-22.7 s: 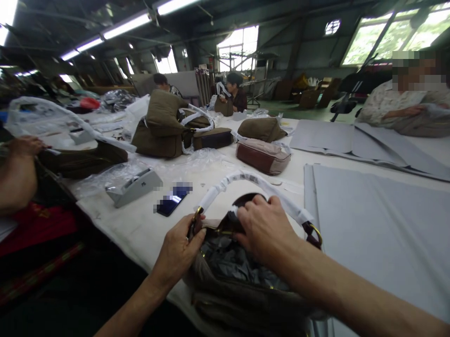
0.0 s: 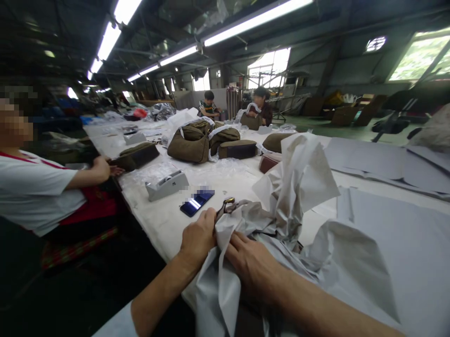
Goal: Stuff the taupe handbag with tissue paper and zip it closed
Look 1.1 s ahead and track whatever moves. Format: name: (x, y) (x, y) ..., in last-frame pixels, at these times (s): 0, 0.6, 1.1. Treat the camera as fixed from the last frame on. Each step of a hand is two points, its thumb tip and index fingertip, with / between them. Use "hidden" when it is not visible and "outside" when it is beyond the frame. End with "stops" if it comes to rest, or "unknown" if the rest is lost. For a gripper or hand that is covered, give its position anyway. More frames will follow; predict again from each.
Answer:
large sheet of grey-white tissue paper: (295, 234) (303, 236) (310, 234)
left hand: (215, 227)/(214, 224) (221, 230)/(218, 232) (206, 225)/(224, 225)
right hand: (233, 277)/(221, 252) (220, 240)/(214, 233) (219, 233)/(211, 234)

